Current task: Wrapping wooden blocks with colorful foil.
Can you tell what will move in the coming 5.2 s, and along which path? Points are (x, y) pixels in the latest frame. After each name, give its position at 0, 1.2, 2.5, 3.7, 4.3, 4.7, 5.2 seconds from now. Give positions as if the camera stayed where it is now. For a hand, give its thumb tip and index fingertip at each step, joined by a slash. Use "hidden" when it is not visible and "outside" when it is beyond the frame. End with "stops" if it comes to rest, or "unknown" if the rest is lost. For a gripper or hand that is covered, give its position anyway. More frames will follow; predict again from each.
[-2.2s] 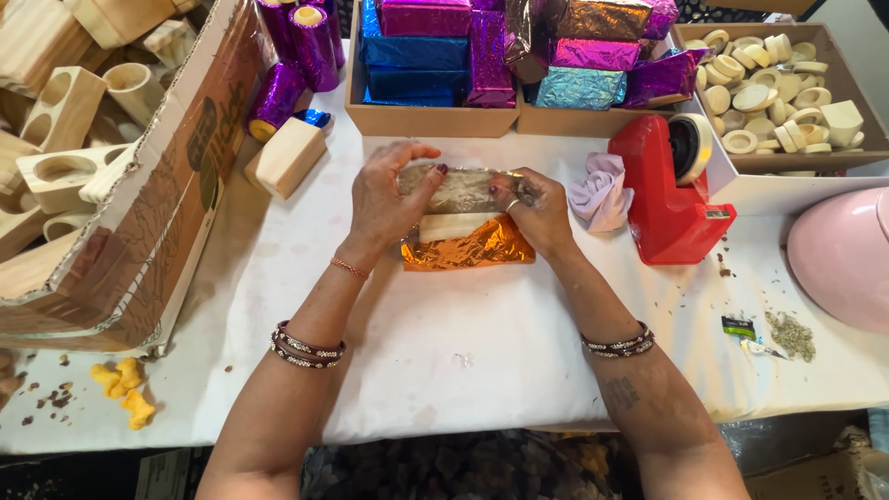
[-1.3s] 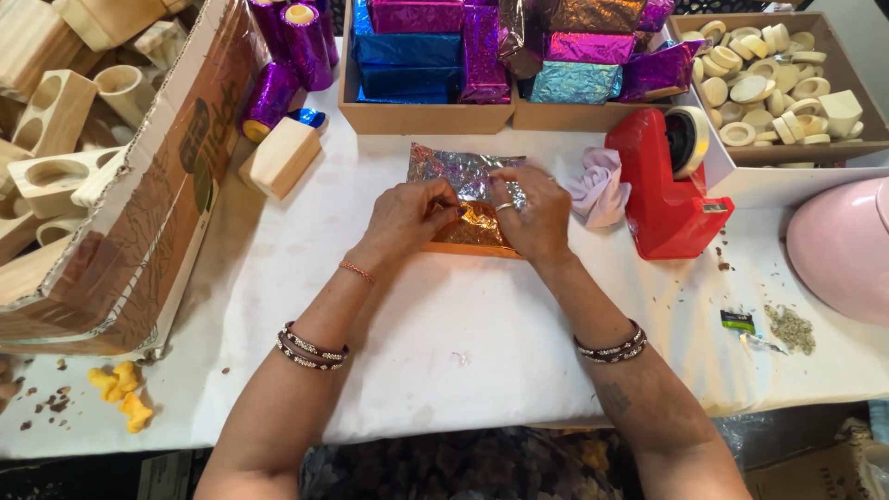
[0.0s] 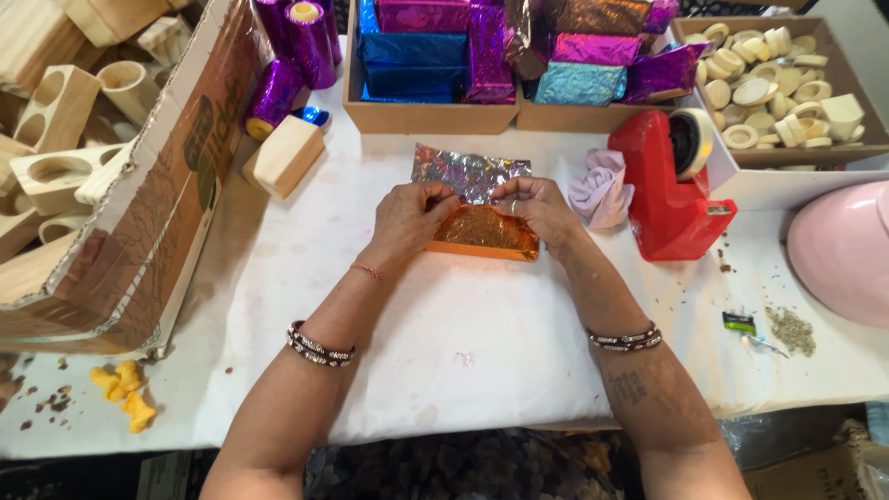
left hand: (457, 203)/(450, 210) (461, 234)/(453, 226) (464, 256)/(471, 236) (471, 261)/(471, 238) (475, 252)/(471, 235) stops
right hand: (497, 207)/(495, 200) (497, 233)/(488, 221) (499, 252)/(494, 233) (497, 252)/(489, 230) stops

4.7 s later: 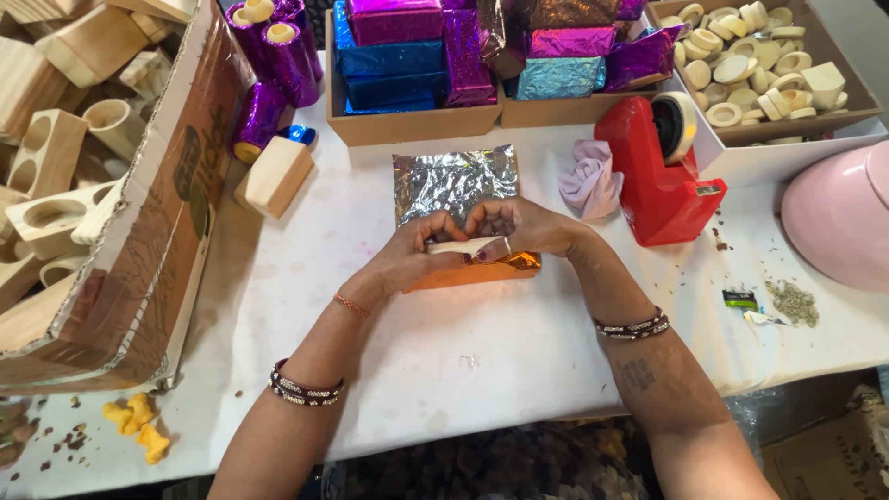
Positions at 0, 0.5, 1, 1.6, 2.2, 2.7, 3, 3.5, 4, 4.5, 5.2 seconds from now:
orange and silver foil sheet: (460, 218) (466, 220) (460, 220) (457, 226) (457, 228) (455, 226) (457, 225) (455, 224) (455, 224) (452, 224) (461, 254)
piece of clear tape: hidden hidden hidden hidden hidden (683, 169) (689, 172) (689, 204) (693, 205) (693, 209) (692, 215)
right hand: (482, 258)/(470, 235) (485, 259)/(475, 238) (522, 179)/(520, 176) (700, 188)/(706, 186) (681, 183)/(681, 191) (690, 177)/(687, 180) (700, 186)/(696, 181) (703, 198)/(705, 195) (703, 209)/(711, 206) (734, 200)/(717, 219) (700, 215)/(695, 223)

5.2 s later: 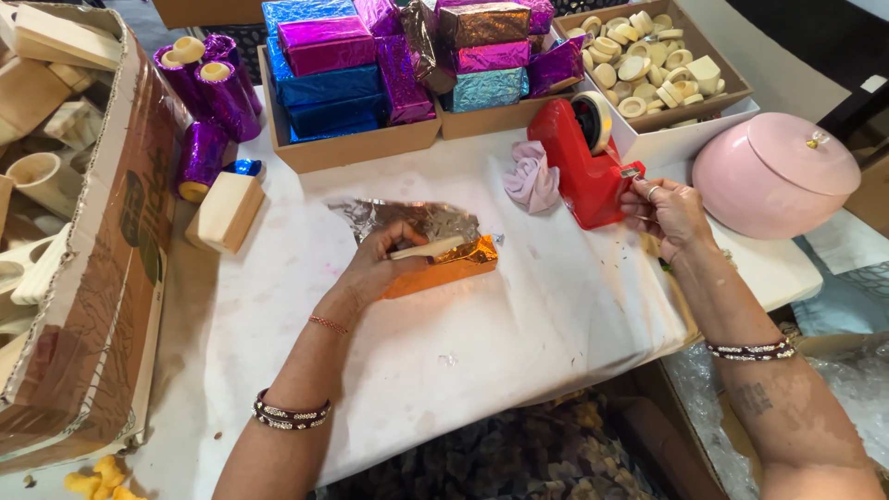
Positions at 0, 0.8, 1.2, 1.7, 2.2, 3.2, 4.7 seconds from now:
orange and silver foil sheet: (431, 250) (417, 236) (411, 223) (411, 224) (410, 218) (416, 218) (421, 227)
piece of clear tape: (632, 181) (629, 200) (468, 262) (435, 252) (436, 252) hidden hidden
left hand: (426, 264)/(424, 247) (428, 261)/(420, 245) (427, 261)/(421, 245) (426, 262)/(420, 247) (426, 263)/(419, 248) (427, 258)/(420, 243) (399, 224)/(379, 224)
right hand: (639, 180)/(635, 188) (629, 197)/(623, 205) (470, 283)/(478, 278) (442, 257)/(456, 254) (441, 259)/(463, 244) (468, 159)/(465, 155) (453, 206)/(446, 200)

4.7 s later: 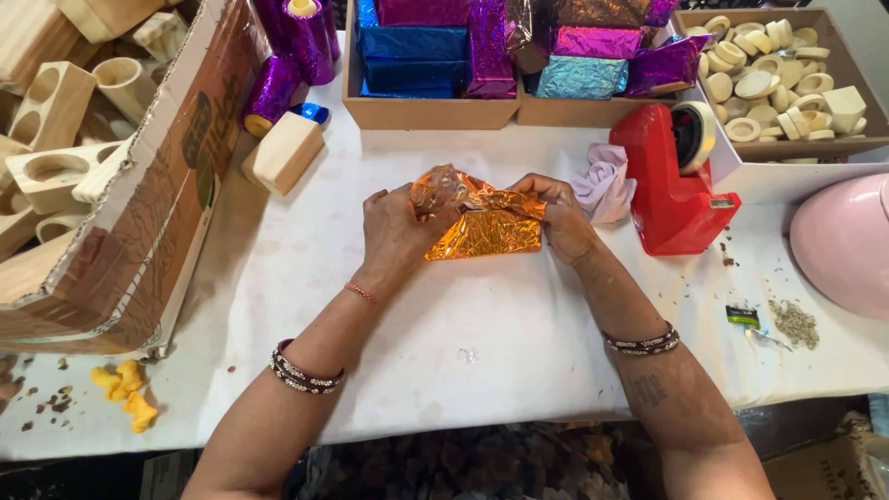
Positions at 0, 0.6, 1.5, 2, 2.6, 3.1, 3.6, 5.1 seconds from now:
left hand: (459, 211)/(438, 206) (455, 207)/(435, 210) (451, 208)/(432, 215) (451, 208)/(433, 213) (447, 208)/(432, 208) (443, 208)/(435, 206) (432, 214)/(442, 200) (447, 232)/(447, 224)
right hand: (517, 205)/(512, 196) (511, 213)/(510, 201) (510, 223)/(496, 206) (501, 232)/(493, 212) (487, 248)/(485, 212) (488, 246)/(487, 212) (494, 236)/(497, 207) (552, 202)/(542, 199)

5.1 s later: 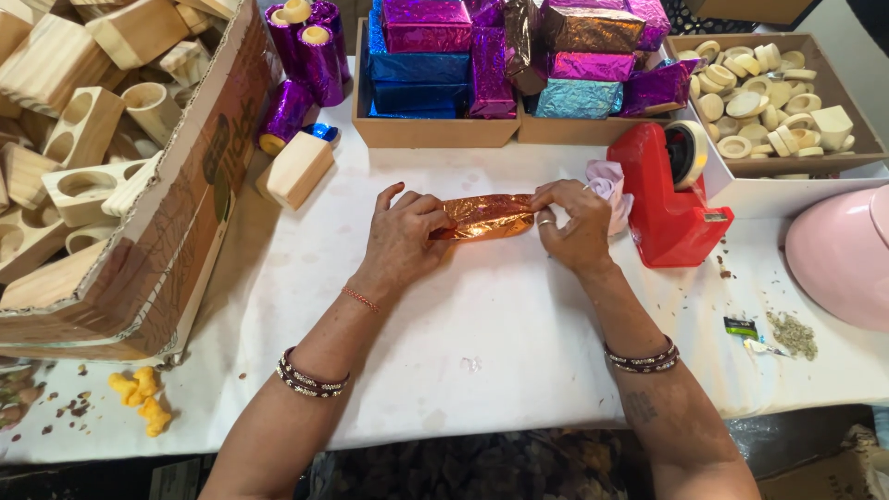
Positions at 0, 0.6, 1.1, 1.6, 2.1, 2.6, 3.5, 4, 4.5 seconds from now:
left hand: (447, 239)/(447, 231) (448, 239)/(448, 230) (443, 222)/(441, 215) (446, 208)/(448, 203) (466, 232)/(456, 178) (462, 232)/(459, 205) (460, 232)/(459, 217) stops
right hand: (548, 210)/(539, 207) (487, 246)/(484, 212) (484, 239)/(480, 204) (498, 228)/(487, 189) (504, 223)/(493, 182) (506, 222)/(492, 187) (496, 230)/(486, 209) (587, 183)/(583, 174) (728, 201)/(734, 205)

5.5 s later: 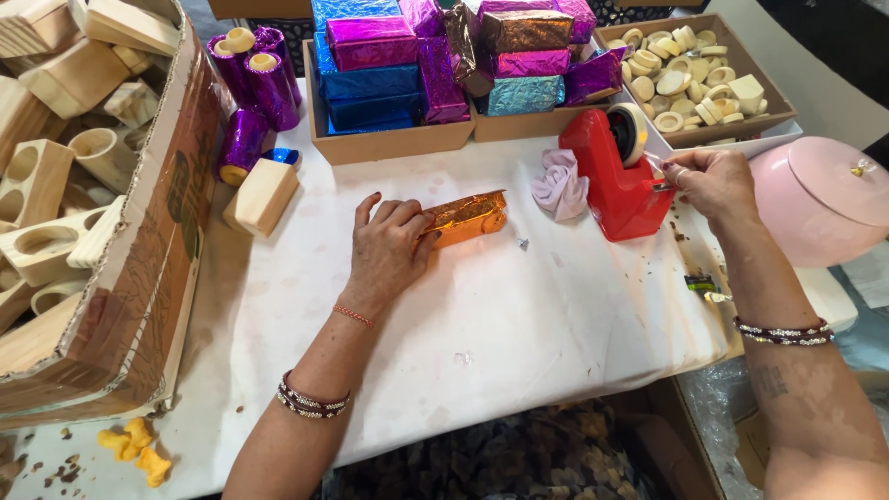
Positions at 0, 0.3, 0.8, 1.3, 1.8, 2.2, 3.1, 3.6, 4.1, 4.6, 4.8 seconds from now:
piece of clear tape: (656, 161) (663, 182) (662, 189) (662, 193) (661, 196) (664, 196) (663, 198) (679, 232) (519, 209) (461, 207) (463, 208)
right hand: (667, 169)/(664, 166) (670, 178)/(672, 171) (667, 187)/(672, 187) (682, 196)/(679, 202) (668, 197)/(665, 203) (666, 197)/(664, 205) (663, 197)/(664, 205) (682, 224)/(682, 232) (524, 202)/(523, 210) (456, 202)/(470, 209) (456, 205)/(477, 211)

